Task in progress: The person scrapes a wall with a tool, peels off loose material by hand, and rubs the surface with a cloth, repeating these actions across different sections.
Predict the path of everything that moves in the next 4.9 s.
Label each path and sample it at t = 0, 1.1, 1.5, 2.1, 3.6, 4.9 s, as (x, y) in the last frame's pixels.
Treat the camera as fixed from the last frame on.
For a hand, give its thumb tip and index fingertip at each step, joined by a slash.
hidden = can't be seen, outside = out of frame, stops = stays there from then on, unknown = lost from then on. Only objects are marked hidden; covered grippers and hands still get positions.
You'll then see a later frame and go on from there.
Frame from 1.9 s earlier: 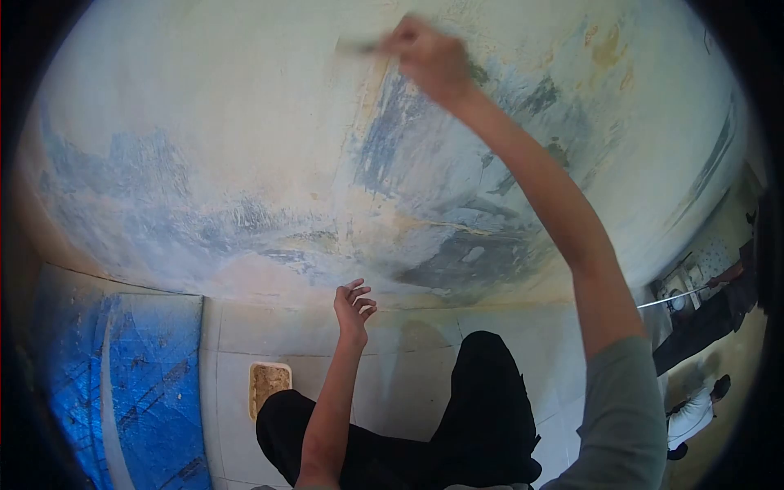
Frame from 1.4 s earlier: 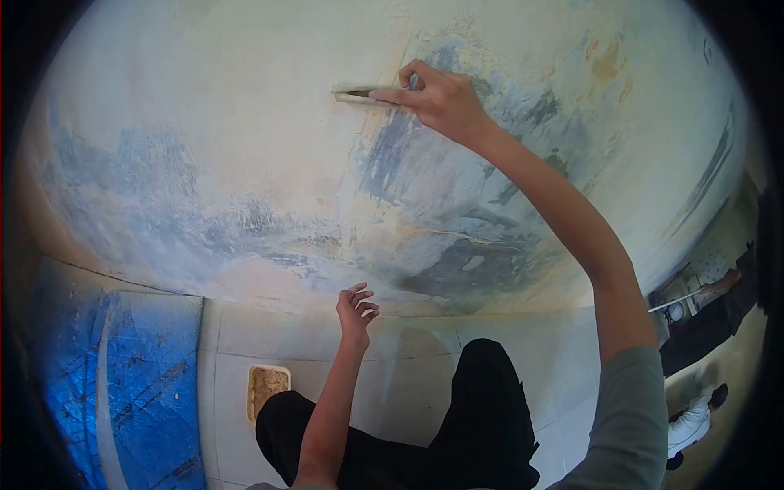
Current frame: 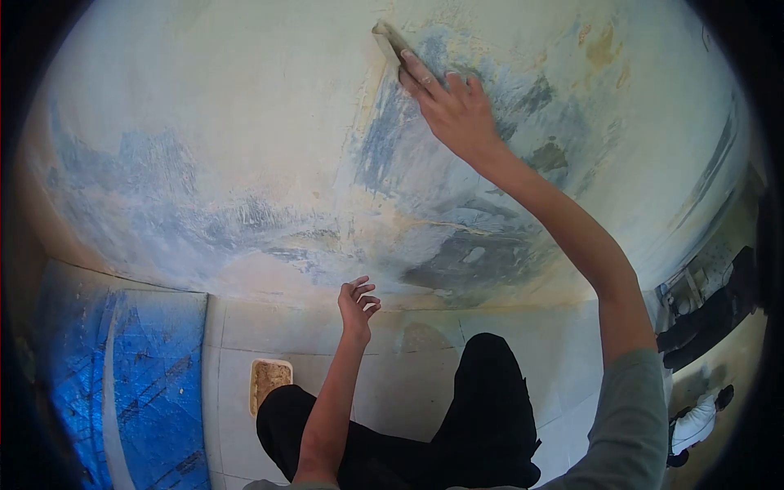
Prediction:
folded beige sandpaper: (391, 44) (446, 51) (504, 51) (541, 77) (544, 99) (414, 280)
left hand: (350, 284)/(367, 278) (357, 283)/(372, 278) (361, 283)/(375, 279) (362, 284)/(377, 281) (357, 284)/(371, 281) (408, 282)/(407, 274)
right hand: (431, 93)/(414, 68) (475, 68)/(461, 52) (495, 78)/(489, 57) (535, 105)/(528, 72) (526, 123)/(537, 96) (422, 278)/(410, 270)

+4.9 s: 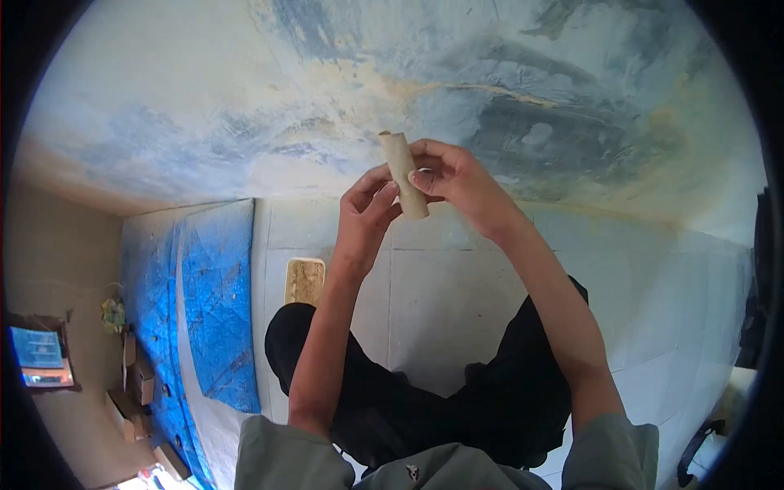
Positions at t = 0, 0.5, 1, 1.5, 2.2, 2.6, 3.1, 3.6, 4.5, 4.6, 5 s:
folded beige sandpaper: (403, 175) (420, 179) (414, 185) (217, 23) outside outside hidden hidden hidden hidden hidden
left hand: (392, 179)/(400, 166) (410, 182)/(404, 176) (403, 187)/(400, 183) (242, 36)/(219, 29) outside outside unknown
right hand: (408, 175)/(397, 161) (423, 180)/(426, 165) (412, 173)/(410, 165) (431, 107)/(450, 64) (413, 127)/(427, 75) (423, 136)/(428, 81) (416, 137)/(430, 77) (432, 137)/(443, 79) (417, 143)/(427, 84) stops

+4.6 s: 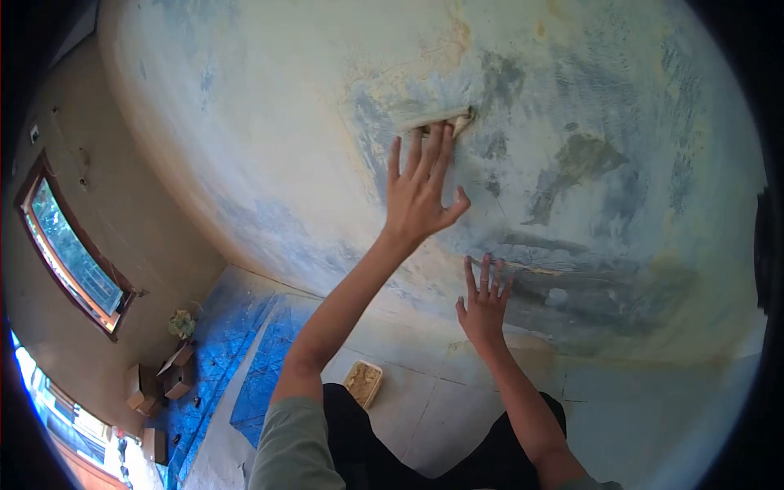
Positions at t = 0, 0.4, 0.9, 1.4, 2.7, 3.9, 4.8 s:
folded beige sandpaper: (439, 120) (328, 74) (424, 74) (337, 89) (363, 83) (421, 94) hidden
left hand: (454, 179)/(447, 127) (387, 110)/(342, 79) (444, 137)/(430, 84) (389, 124)/(348, 89) (412, 136)/(390, 86) (469, 148)/(418, 96) unknown
right hand: (462, 298)/(468, 259) (463, 298)/(467, 260) (417, 322)/(412, 297) (429, 325)/(427, 298) (467, 389)/(475, 374) (462, 384)/(463, 374) unknown

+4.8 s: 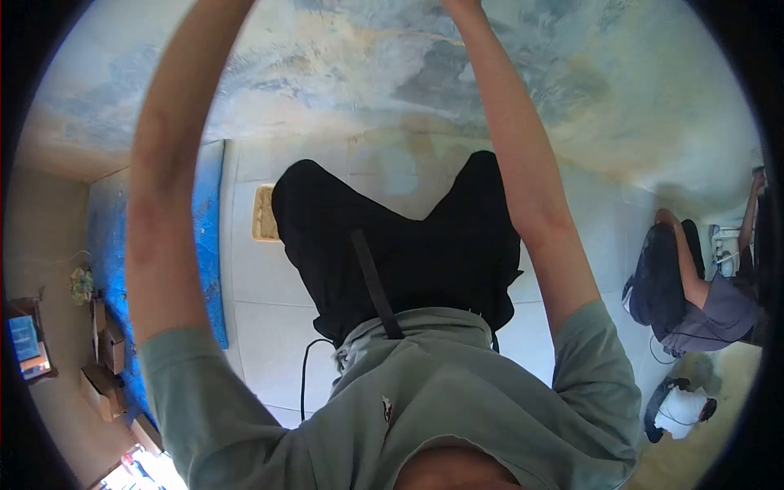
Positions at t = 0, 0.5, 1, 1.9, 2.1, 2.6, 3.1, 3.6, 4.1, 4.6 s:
folded beige sandpaper: hidden hidden (415, 139) (414, 138) (418, 139) (414, 141) (416, 140) (404, 115) hidden hidden

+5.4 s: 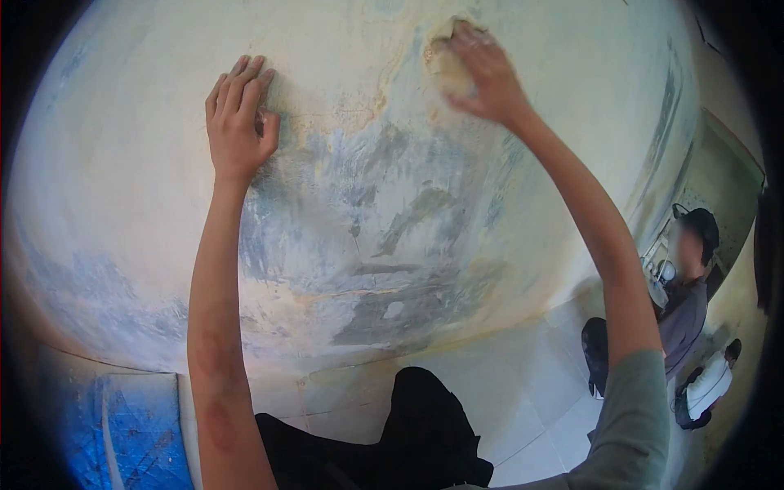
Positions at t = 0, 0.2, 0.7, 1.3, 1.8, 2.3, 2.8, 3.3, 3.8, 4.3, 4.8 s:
folded beige sandpaper: (451, 34) (438, 52) (457, 53) (491, 27) (455, 33) (418, 50) (411, 112) (414, 96) (463, 27) (409, 50) (483, 1)
right hand: (447, 85)/(448, 39) (448, 109)/(434, 66) (462, 116)/(442, 78) (479, 56)/(493, 20) (442, 78)/(447, 29) (422, 110)/(408, 59) (449, 126)/(423, 92) (441, 130)/(418, 109) (451, 78)/(443, 45) (431, 97)/(407, 73) (459, 34)/(466, 3)

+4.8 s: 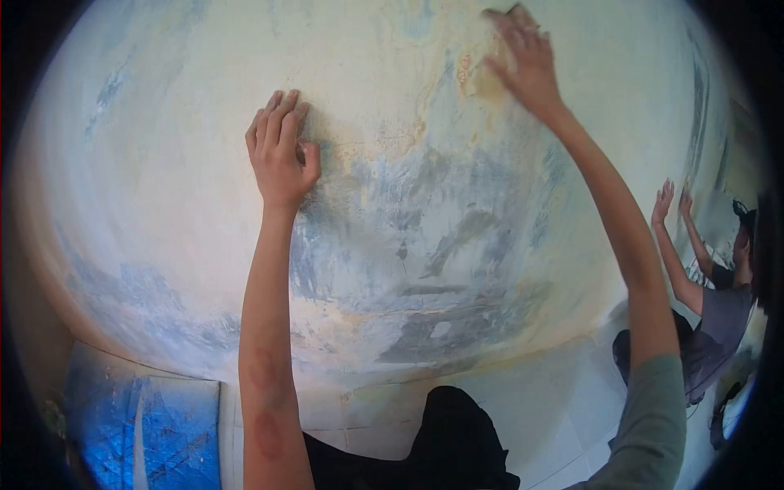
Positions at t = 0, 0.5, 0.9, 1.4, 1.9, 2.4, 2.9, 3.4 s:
folded beige sandpaper: (505, 16) (460, 104) (523, 56) (479, 98) (470, 98) (459, 109) (504, 67) hidden
right hand: (488, 53)/(489, 20) (482, 147)/(459, 114) (496, 101)/(496, 66) (473, 131)/(480, 92) (466, 149)/(460, 112) (473, 136)/(472, 95) (504, 80)/(511, 53) (464, 28)/(482, 3)

